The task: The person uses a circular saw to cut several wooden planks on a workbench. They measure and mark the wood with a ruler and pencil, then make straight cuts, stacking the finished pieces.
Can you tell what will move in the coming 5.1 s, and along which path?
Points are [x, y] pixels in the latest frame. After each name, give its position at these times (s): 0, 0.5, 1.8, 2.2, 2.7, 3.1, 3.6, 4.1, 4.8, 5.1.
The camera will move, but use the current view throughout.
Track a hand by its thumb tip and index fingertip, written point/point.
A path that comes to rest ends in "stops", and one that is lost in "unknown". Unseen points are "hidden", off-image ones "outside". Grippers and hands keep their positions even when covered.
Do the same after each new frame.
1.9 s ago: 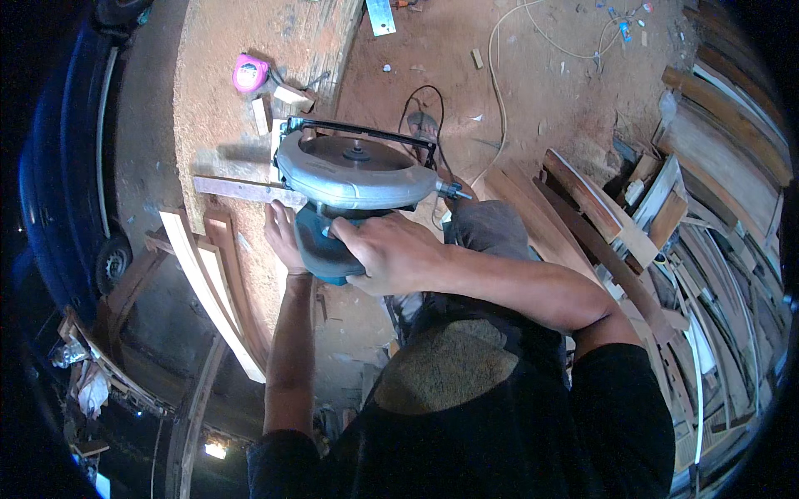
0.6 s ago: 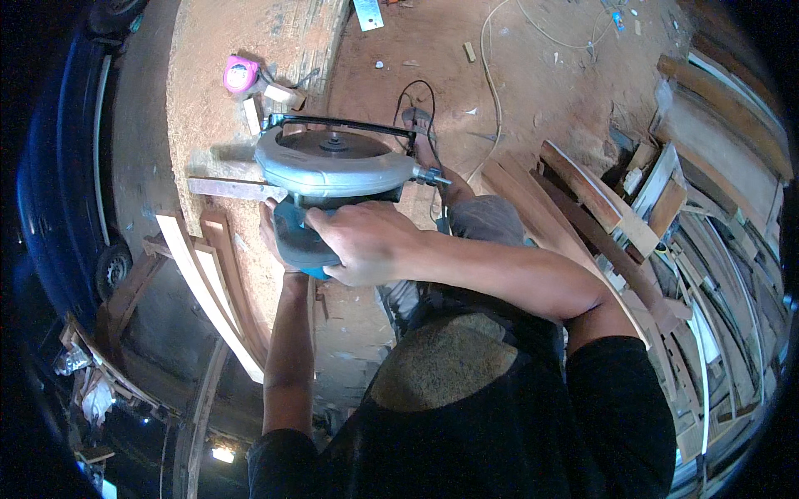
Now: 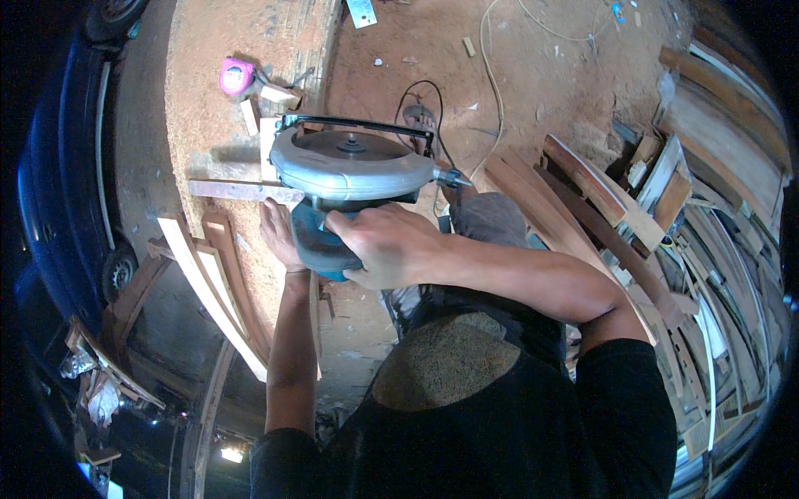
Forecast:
teal and silver circular saw: [350, 187] [321, 183] [273, 179] [262, 177] [183, 132] outside outside stops
wooden T-square saw guide: [268, 192] [252, 190] [240, 187] [229, 182] [298, 178] [302, 172] [286, 174] [278, 177] [265, 288] [245, 296]
pale planks with reddish grain: [272, 156] [312, 316] [273, 285] [268, 286] [258, 305] [250, 296] [250, 271] stops
small wood offcut: [280, 95] [280, 95] [280, 95] [280, 95] [280, 95] [280, 95] [276, 97] [314, 115] hidden hidden
small wood offcut: [248, 117] [248, 117] [248, 117] [248, 117] [248, 117] [248, 117] [248, 117] [248, 117] [249, 106] [214, 115]
left hand: [302, 214]/[267, 200] [299, 219]/[265, 207] [312, 219]/[281, 195] [317, 218]/[283, 191] [335, 220]/[289, 193] [339, 214]/[290, 185] [318, 221]/[297, 206] [315, 226]/[288, 206] [276, 347]/[261, 314] [265, 347]/[246, 321]
right hand: [353, 271]/[344, 226] [319, 261]/[310, 215] [277, 258]/[275, 214] [264, 247]/[262, 202] [232, 141]/[226, 102] outside [289, 107]/[301, 81] [327, 131]/[330, 100] [264, 107]/[280, 88] [239, 116]/[247, 90]

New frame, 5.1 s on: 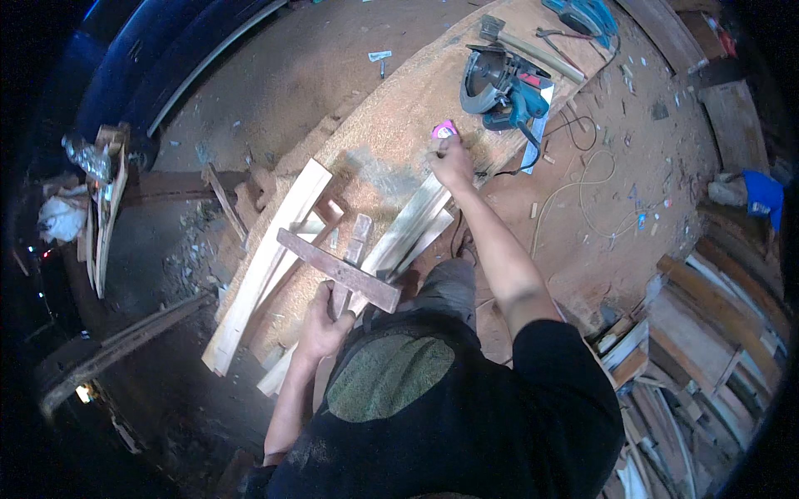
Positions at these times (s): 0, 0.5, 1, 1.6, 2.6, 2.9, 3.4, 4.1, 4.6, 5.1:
wooden T-square saw guide: [342, 271] [393, 212] [432, 144] [376, 119] [313, 172] [337, 154] [367, 145] stops
pale planks with reddish grain: [378, 259] [378, 259] [354, 296] [293, 286] [273, 280] [278, 279] [270, 281] [262, 291] [266, 293] [264, 297]
long pale wooden plank: [263, 262] [263, 262] [263, 262] [263, 262] [263, 262] [263, 262] [263, 262] [263, 262] [253, 286] [255, 287]
left hand: [350, 316]/[340, 288] [407, 270]/[391, 237] [348, 321]/[327, 298] [276, 326]/[261, 303] [258, 318]/[243, 300] [263, 318]/[242, 295] [284, 321]/[255, 316] [264, 359]/[262, 363] [214, 359]/[217, 367] [216, 356]/[221, 365]
right hand: [428, 157]/[442, 147] [434, 242]/[444, 202] [447, 187]/[459, 169] [395, 170]/[403, 151] [336, 202]/[342, 188] [360, 195]/[370, 176] [432, 158]/[444, 136] [331, 192]/[342, 179] [352, 172]/[366, 158] [350, 169]/[365, 160]

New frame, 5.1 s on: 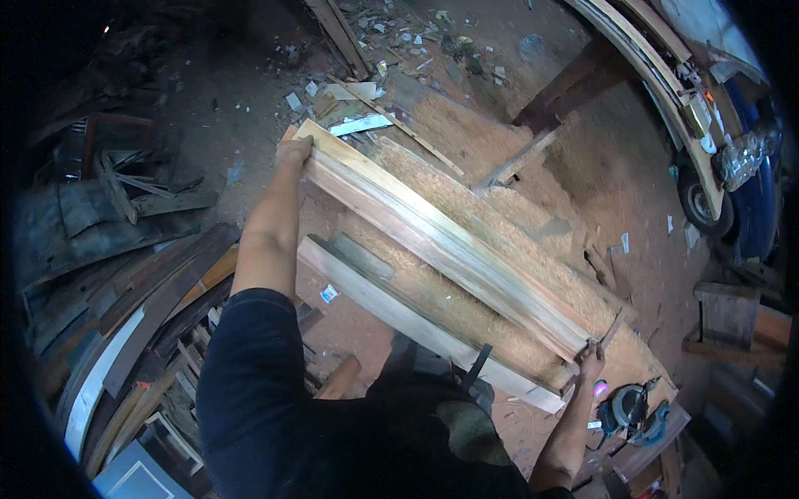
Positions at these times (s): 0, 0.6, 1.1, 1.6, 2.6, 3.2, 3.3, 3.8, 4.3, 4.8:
pale planks with reddish grain: [444, 247] [437, 244] [431, 241] [437, 250] [431, 254] [410, 241] [411, 240] [421, 236] [422, 247] [412, 238]
long pale wooden plank: [454, 230] [443, 231] [439, 229] [446, 236] [440, 243] [418, 229] [419, 229] [429, 228] stops
left hand: [296, 138]/[277, 142] [292, 127]/[271, 134] [287, 127]/[276, 133] [282, 128]/[272, 138] [291, 124]/[287, 139] [270, 121]/[279, 139] [274, 121]/[282, 138] [290, 121]/[291, 138] [262, 161]/[286, 164] [330, 199]/[353, 184]
right hand: [585, 335]/[585, 335] [589, 331]/[586, 342] [581, 324]/[584, 330] [568, 326]/[596, 320] [586, 324]/[579, 326] [596, 318]/[576, 320] [596, 320]/[577, 322] [598, 326]/[584, 327] [601, 328]/[585, 327] [441, 203]/[445, 199]

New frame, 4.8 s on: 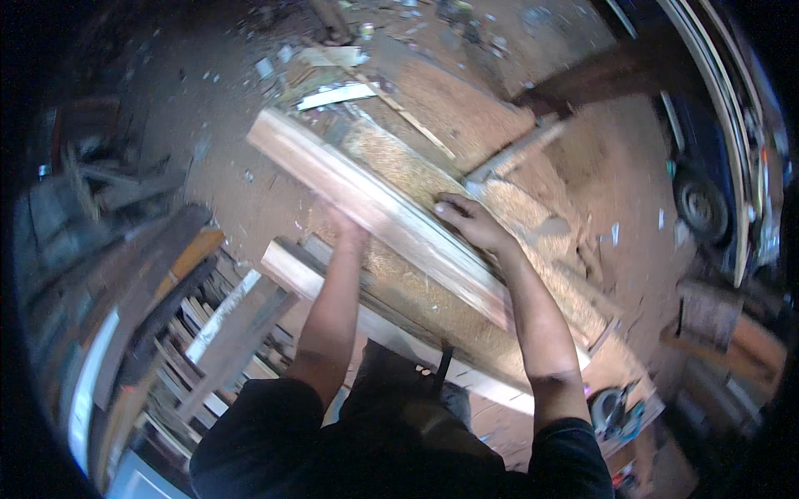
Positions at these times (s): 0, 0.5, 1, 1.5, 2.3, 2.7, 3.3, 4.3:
pale planks with reddish grain: [406, 231] [415, 198] [425, 190] [448, 205] [477, 217] [483, 237] [471, 234] [463, 254]
left hand: [314, 191]/[342, 171] [303, 167]/[327, 146] [305, 161]/[332, 149] [402, 241]/[394, 231] [506, 305]/[501, 288] [499, 304]/[481, 290] [504, 297]/[472, 291] [304, 157]/[331, 140]
right hand: [446, 212]/[449, 201] [385, 174]/[395, 181] [392, 173]/[404, 179] [532, 271]/[530, 264] [556, 307]/[549, 295] [572, 325]/[573, 310] [566, 341]/[571, 322] [356, 194]/[378, 172]

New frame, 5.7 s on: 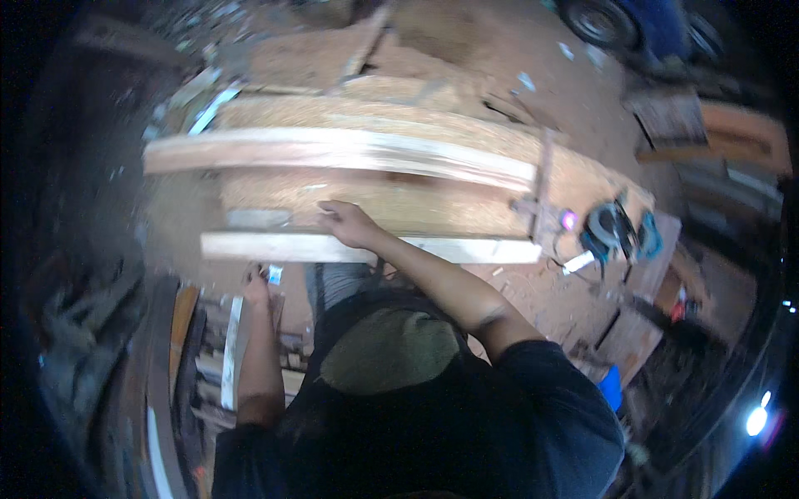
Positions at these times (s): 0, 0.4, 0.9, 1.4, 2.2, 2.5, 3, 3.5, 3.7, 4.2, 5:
teal and silver circular saw: [608, 232] [608, 232] [608, 232] [608, 232] [608, 232] hidden hidden hidden hidden [597, 258] [612, 281]
wooden T-square saw guide: [541, 197] [540, 191] [555, 194] [539, 289] [517, 300] [521, 294] [517, 281] [513, 213] [510, 206] [503, 209] [505, 210]
pale plank with dark marks: [368, 249] [368, 249] [422, 238] [414, 219] [424, 215] [425, 199] [445, 200] [474, 203] stops
left hand: [254, 262]/[256, 261] [271, 256]/[277, 261] [443, 254]/[438, 225] [441, 252]/[451, 217] [457, 242]/[468, 215] [447, 225]/[462, 195] [469, 233]/[477, 194] [496, 237]/[508, 202] [495, 243]/[515, 209] stops
right hand: [322, 216]/[323, 201] [534, 228]/[537, 231] [554, 230]/[563, 221] [526, 321]/[533, 316] [501, 331]/[507, 328] [505, 326]/[510, 322] [503, 312]/[509, 309] [510, 256]/[519, 247] [509, 249]/[518, 239] [572, 244]/[577, 240] [615, 285]/[610, 281]

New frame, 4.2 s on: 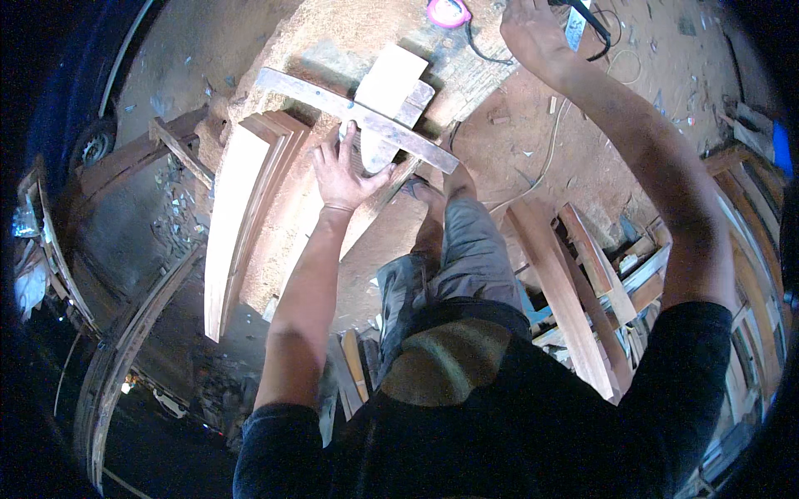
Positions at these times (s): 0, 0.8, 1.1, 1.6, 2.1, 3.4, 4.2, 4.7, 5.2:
teal and silver circular saw: [564, 5] [579, 40] [537, 114] [504, 127] [507, 113] [486, 112] [499, 120] [493, 112] [488, 109]
wooden T-square saw guide: [366, 119] [366, 117] [352, 115] [334, 119] [311, 116] [306, 115] [311, 123] [308, 116] [314, 121]
pale plank with dark marks: [357, 150] [359, 143] [343, 155] [320, 250] [317, 262] stops
left hand: [390, 168]/[352, 123] [394, 166]/[353, 121] [383, 169]/[347, 123] [354, 159]/[334, 128] [346, 161]/[332, 134] [353, 164]/[336, 137] [348, 165]/[328, 139] [353, 167]/[327, 137] [347, 165]/[334, 140]
right hand: [512, 27]/[516, 11] [607, 38]/[601, 33] [495, 173]/[494, 128] [439, 212]/[439, 163] [445, 213]/[442, 158] [438, 209]/[418, 157] [446, 219]/[433, 161] [437, 210]/[429, 149] [437, 210]/[428, 163]

